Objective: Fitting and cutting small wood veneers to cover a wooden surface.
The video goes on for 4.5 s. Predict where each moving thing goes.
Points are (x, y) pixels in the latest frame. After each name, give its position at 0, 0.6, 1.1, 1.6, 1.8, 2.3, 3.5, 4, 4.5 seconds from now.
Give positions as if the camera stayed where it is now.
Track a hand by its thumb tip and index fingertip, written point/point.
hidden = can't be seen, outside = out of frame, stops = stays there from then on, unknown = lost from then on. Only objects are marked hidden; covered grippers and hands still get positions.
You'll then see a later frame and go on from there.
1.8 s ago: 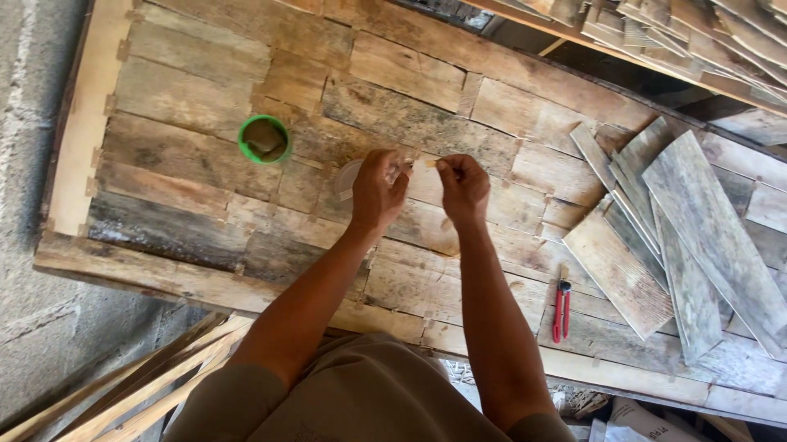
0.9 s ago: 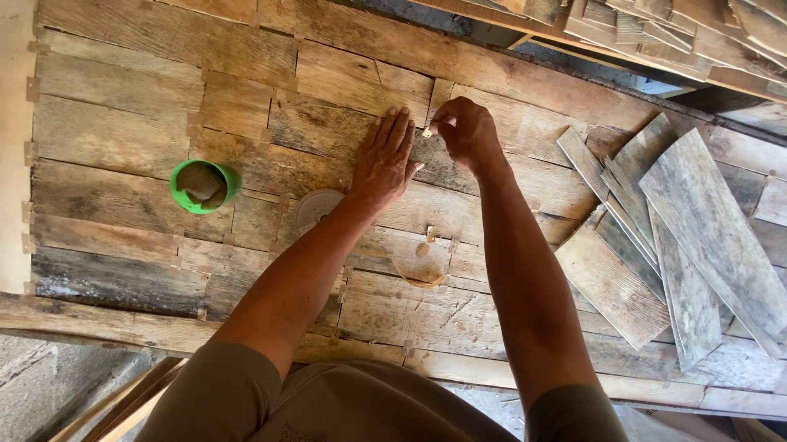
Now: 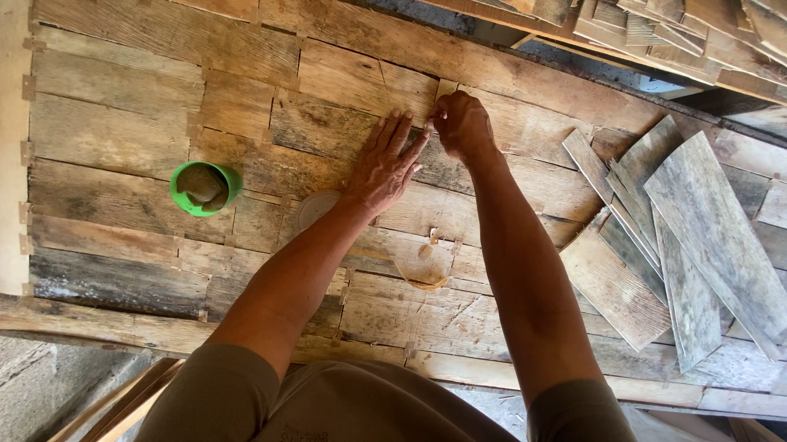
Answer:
left hand: (421, 163)/(430, 128) (419, 164)/(428, 128) (417, 163)/(426, 128) (418, 163)/(426, 127) (419, 164)/(416, 123) (420, 167)/(411, 121) (343, 326)/(334, 299) (342, 335)/(332, 309) (340, 339)/(331, 314)
right hand: (428, 119)/(432, 122) (425, 123)/(446, 111) (423, 113)/(446, 111) (420, 115)/(447, 109) (422, 124)/(447, 111) (434, 149)/(446, 121) (507, 321)/(502, 298) (501, 314)/(504, 307) (506, 309)/(507, 311)

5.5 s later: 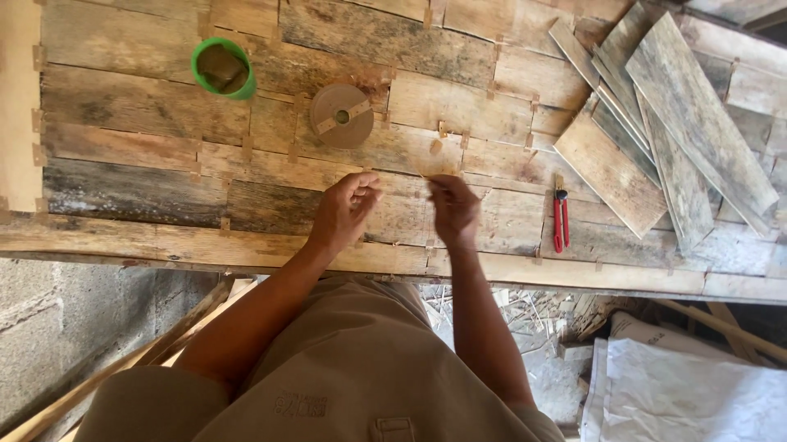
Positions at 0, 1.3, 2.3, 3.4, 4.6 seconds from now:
small piece of brown paper tape: (425, 178) (192, 73) (193, 59) hidden (441, 47)
left hand: (380, 195)/(376, 177) (182, 89)/(170, 69) (176, 61)/(161, 73) (174, 61)/(131, 40) (406, 84)/(403, 62)
right hand: (434, 183)/(430, 181) (210, 69)/(213, 46) (214, 56)/(222, 37) (232, 101)/(186, 55) (450, 41)/(449, 40)

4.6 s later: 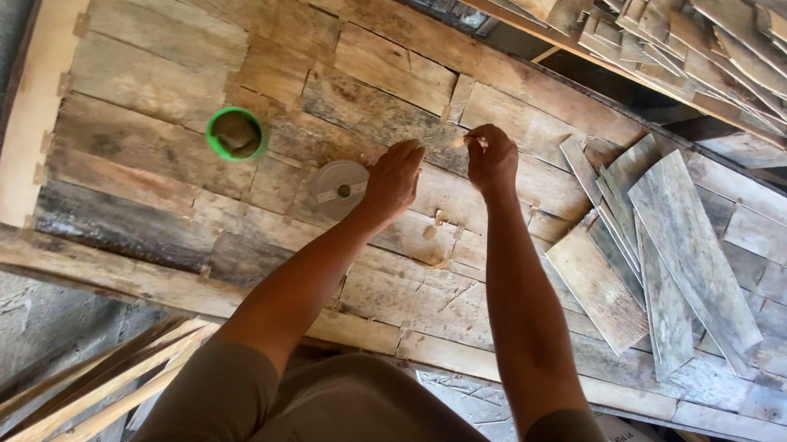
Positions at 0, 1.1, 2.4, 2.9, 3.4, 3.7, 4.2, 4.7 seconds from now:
small piece of brown paper tape: (459, 141) (451, 116) (442, 121) stops
left hand: (420, 169)/(420, 148) (427, 150)/(450, 124) (433, 149)/(441, 120) (431, 147)/(438, 121) (434, 152)/(447, 124) (434, 154)/(447, 125) (434, 156)/(446, 126) (432, 153)/(438, 121)
right hand: (468, 138)/(468, 136) (456, 117)/(456, 119) (443, 126)/(466, 112) (448, 123)/(467, 111) stops

